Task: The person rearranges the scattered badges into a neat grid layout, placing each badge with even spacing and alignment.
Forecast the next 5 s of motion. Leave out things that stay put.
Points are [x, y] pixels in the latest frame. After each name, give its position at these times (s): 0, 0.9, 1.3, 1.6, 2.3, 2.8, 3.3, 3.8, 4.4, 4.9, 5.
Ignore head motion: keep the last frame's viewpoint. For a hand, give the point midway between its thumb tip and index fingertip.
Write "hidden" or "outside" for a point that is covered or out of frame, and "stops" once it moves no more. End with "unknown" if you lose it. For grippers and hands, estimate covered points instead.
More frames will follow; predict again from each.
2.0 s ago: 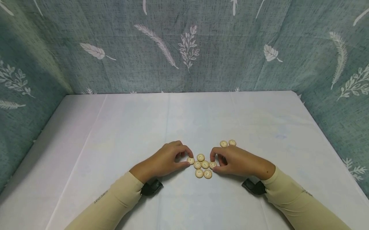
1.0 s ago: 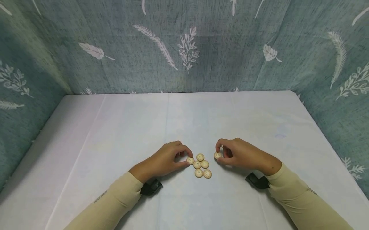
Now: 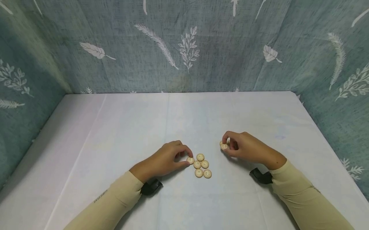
round cream badge: [224, 147] [217, 148] [215, 147] stops
right hand: [219, 148] [212, 150] [210, 148] [209, 147] [208, 147] [206, 152] [204, 157] [202, 162] [200, 165] [199, 167] [199, 168]

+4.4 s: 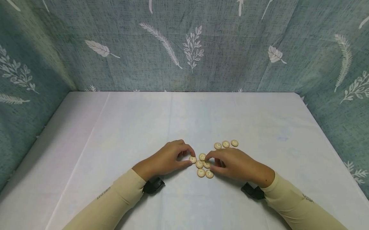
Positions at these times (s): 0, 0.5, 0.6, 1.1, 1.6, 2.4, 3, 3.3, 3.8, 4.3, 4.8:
right hand: [203, 165] [202, 167] [202, 168] [201, 171] stops

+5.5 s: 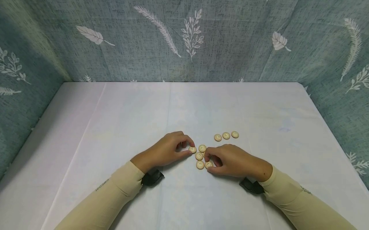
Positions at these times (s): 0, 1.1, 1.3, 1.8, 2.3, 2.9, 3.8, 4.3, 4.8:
round cream badge: [209, 165] [210, 165] [211, 164] [218, 155] [224, 147] [231, 145] [237, 145] stops
right hand: [203, 166] [204, 166] [205, 165] [213, 156] [218, 149] [225, 147] [231, 146] stops

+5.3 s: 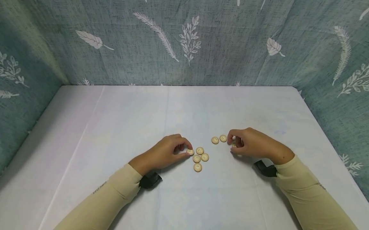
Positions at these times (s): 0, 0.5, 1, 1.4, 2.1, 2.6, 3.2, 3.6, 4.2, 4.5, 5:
right hand: [226, 147] [217, 149] [211, 155] [209, 155] [209, 155] [209, 154] [208, 154] [209, 155] [206, 156] [203, 157] [200, 159]

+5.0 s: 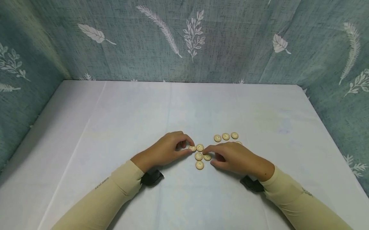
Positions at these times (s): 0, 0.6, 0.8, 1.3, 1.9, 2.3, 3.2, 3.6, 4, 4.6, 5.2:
round cream badge: [207, 157] [210, 159] [211, 158] [214, 158] [215, 156] [217, 154] [218, 153] [217, 152] stops
right hand: [203, 157] [205, 159] [206, 159] [208, 158] [209, 157] [211, 156] [212, 154] [212, 154] stops

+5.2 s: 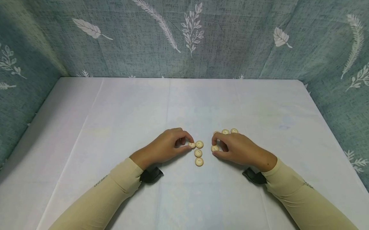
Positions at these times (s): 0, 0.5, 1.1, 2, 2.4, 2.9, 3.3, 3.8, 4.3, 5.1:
round cream badge: [214, 148] [216, 147] [217, 148] [220, 147] [220, 147] [224, 144] [225, 142] [228, 140] [230, 139] [237, 135]
right hand: [209, 149] [210, 149] [211, 149] [214, 148] [214, 147] [217, 145] [219, 143] [222, 141] [223, 141] [230, 136]

